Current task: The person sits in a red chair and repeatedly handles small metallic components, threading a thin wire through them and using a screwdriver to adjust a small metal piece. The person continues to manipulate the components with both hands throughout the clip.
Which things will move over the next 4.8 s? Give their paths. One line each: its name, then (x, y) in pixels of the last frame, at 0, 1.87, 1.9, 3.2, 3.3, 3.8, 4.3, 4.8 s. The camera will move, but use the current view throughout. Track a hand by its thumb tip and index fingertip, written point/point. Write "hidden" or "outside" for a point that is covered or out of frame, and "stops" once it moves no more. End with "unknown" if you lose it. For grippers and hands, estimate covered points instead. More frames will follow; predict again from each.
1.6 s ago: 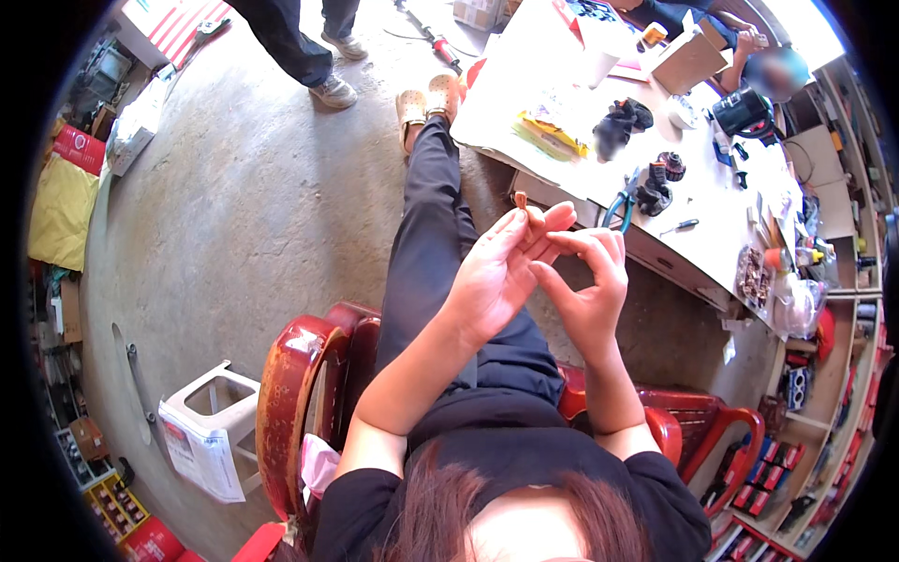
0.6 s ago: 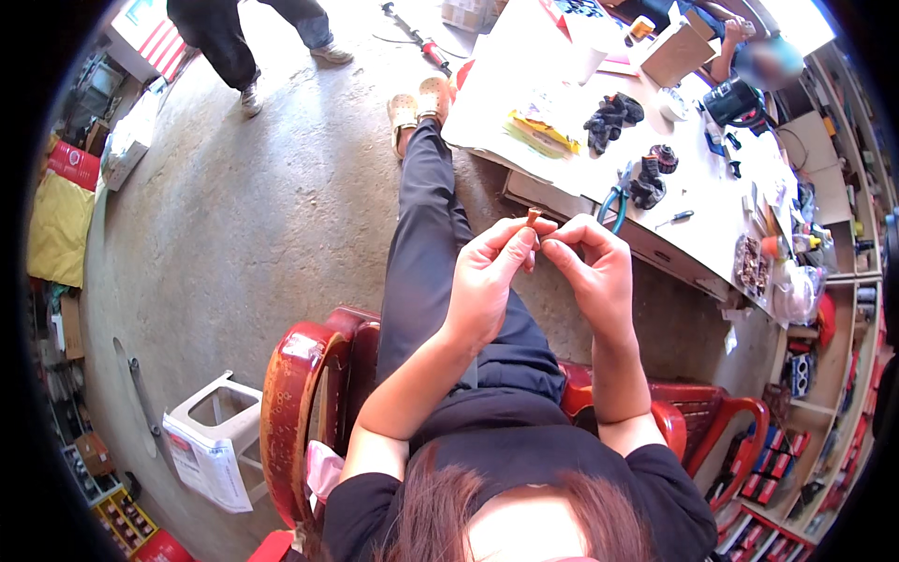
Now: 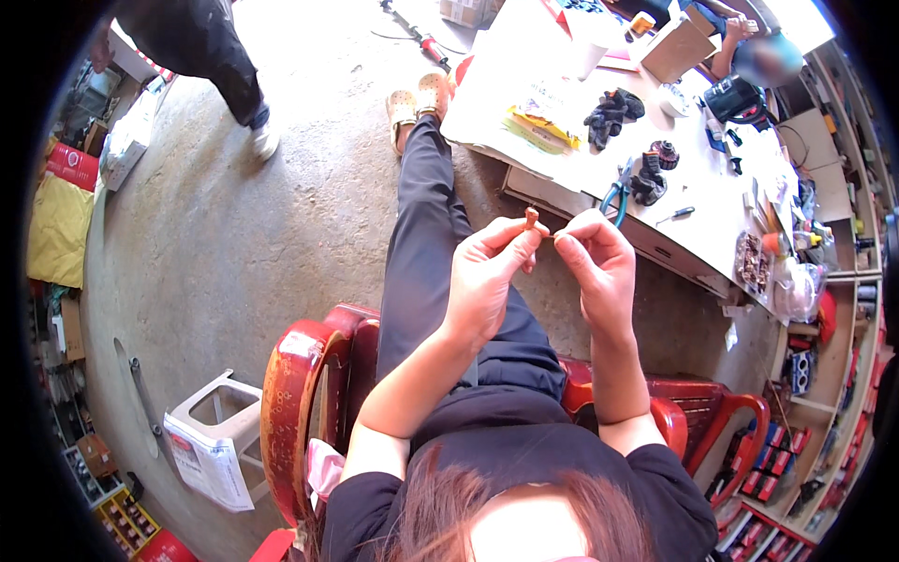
small copper wire bundle: (531, 219) (543, 222) (543, 221) (534, 212) (534, 212) (552, 220) stops
left hand: (534, 236)/(542, 228) (526, 236)/(544, 224) (524, 234)/(543, 224) (518, 227)/(526, 216) (517, 226)/(524, 216) (532, 231)/(538, 219) (534, 230)/(538, 218) (540, 234)/(540, 222)
right hand: (559, 242)/(563, 240) (543, 237)/(549, 211) (544, 237)/(551, 210) (540, 240)/(544, 239) (543, 241)/(546, 239) (549, 234)/(549, 232) stops

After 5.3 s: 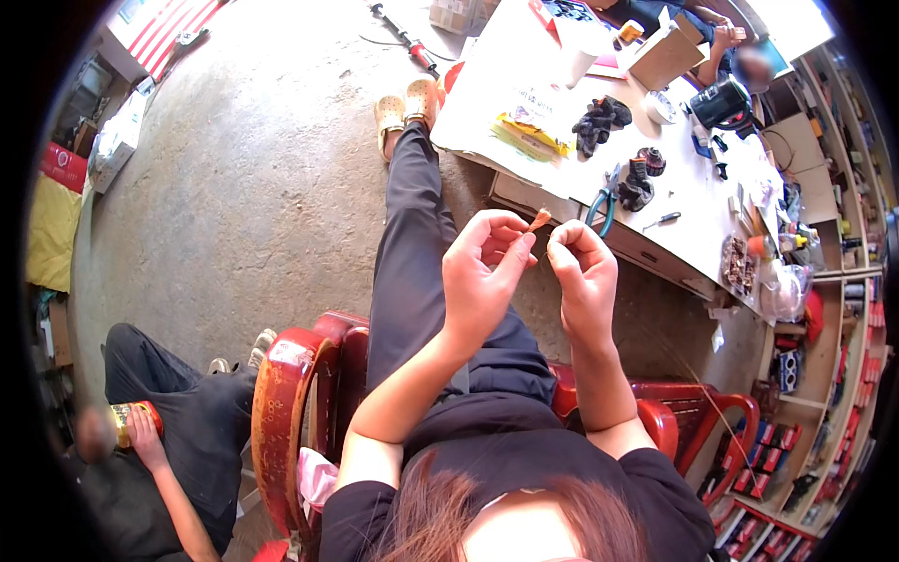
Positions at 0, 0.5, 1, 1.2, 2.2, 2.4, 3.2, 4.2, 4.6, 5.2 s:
small copper wire bundle: (539, 221) (530, 217) (543, 252) hidden hidden hidden (545, 266) hidden hidden (539, 267)
thin wire strand: (546, 235) (548, 253) (549, 273) (548, 268) (552, 270) (552, 271) (560, 287) (556, 283) (559, 294) (555, 287)
left hand: (527, 237)/(523, 224) (526, 249)/(536, 223) (538, 273)/(544, 259) (536, 267)/(539, 257) (542, 272)/(546, 260) (543, 274)/(543, 265) (540, 296)/(553, 283) (539, 287)/(547, 277) (544, 294)/(547, 292) (531, 301)/(545, 285)
right hand: (552, 247)/(550, 247) (545, 263)/(538, 269) (551, 274)/(537, 273) (552, 276)/(551, 271) (560, 275)/(563, 271) (569, 273)/(570, 267) (567, 262)/(558, 308) (572, 287)/(571, 278) (595, 273)/(596, 270) (566, 281)/(553, 308)

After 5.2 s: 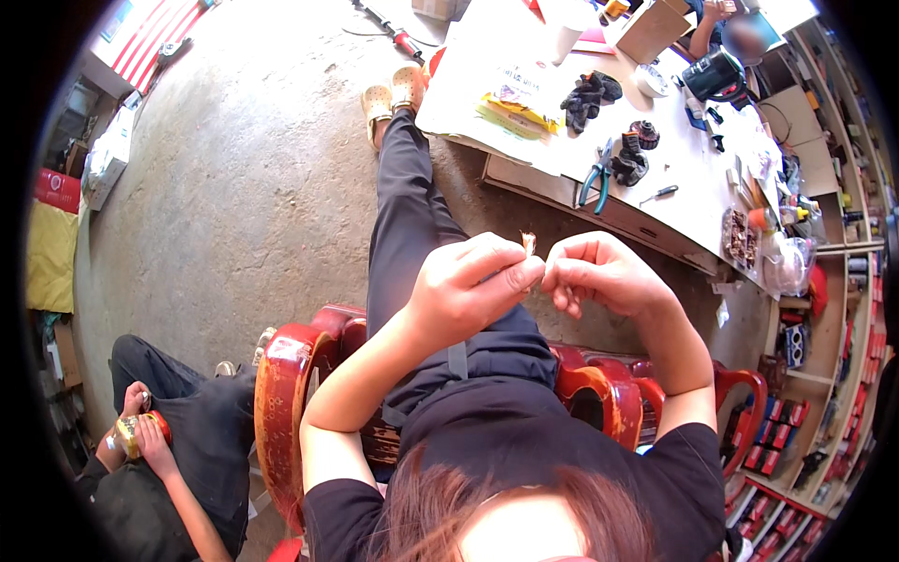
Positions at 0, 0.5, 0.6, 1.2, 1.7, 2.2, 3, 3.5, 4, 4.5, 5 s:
small copper wire bundle: (528, 246) (523, 246) (522, 246) (516, 246) (501, 239) (539, 268) (540, 273) (558, 280) (593, 197) (585, 205) (563, 251)
left hand: (522, 282)/(534, 264) (528, 263)/(531, 249) (525, 261)/(527, 251) (519, 274)/(532, 258) (487, 248)/(497, 236) (519, 273)/(521, 264) (524, 279)/(524, 266) (542, 277)/(547, 266) (578, 200)/(579, 190) (571, 207)/(582, 203) (555, 257)/(553, 246)
right hand: (557, 259)/(546, 287) (558, 262)/(563, 257) (562, 259)/(565, 256) (560, 259)/(559, 270) (597, 259)/(591, 263) (553, 283)/(552, 287) (537, 288)/(535, 288) (563, 274)/(566, 275) (598, 207)/(602, 207) (590, 208)/(599, 203) (575, 264)/(583, 255)

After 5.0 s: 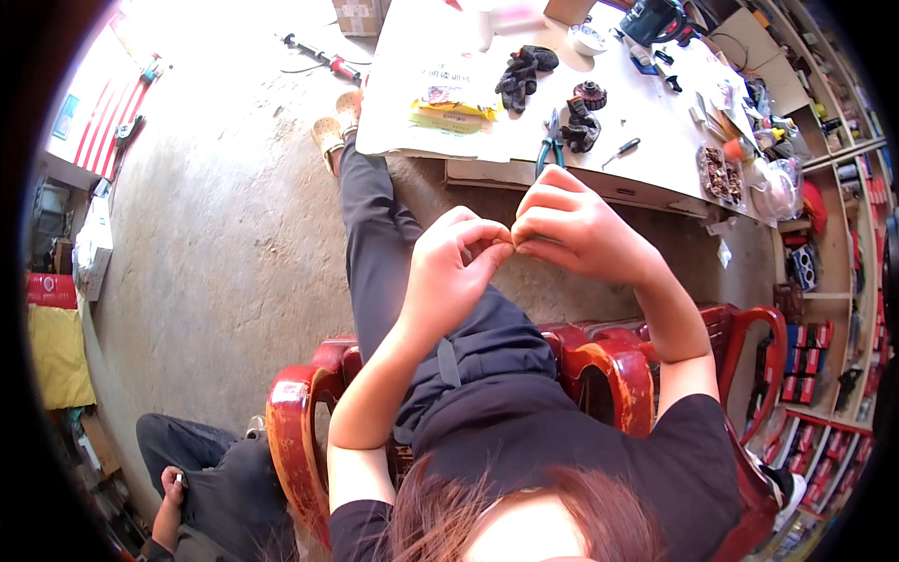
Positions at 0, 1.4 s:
small copper wire bundle: (511, 242) (500, 269)
left hand: (505, 249)/(502, 238) (497, 274)/(498, 269)
right hand: (525, 252)/(529, 241) (521, 280)/(517, 270)

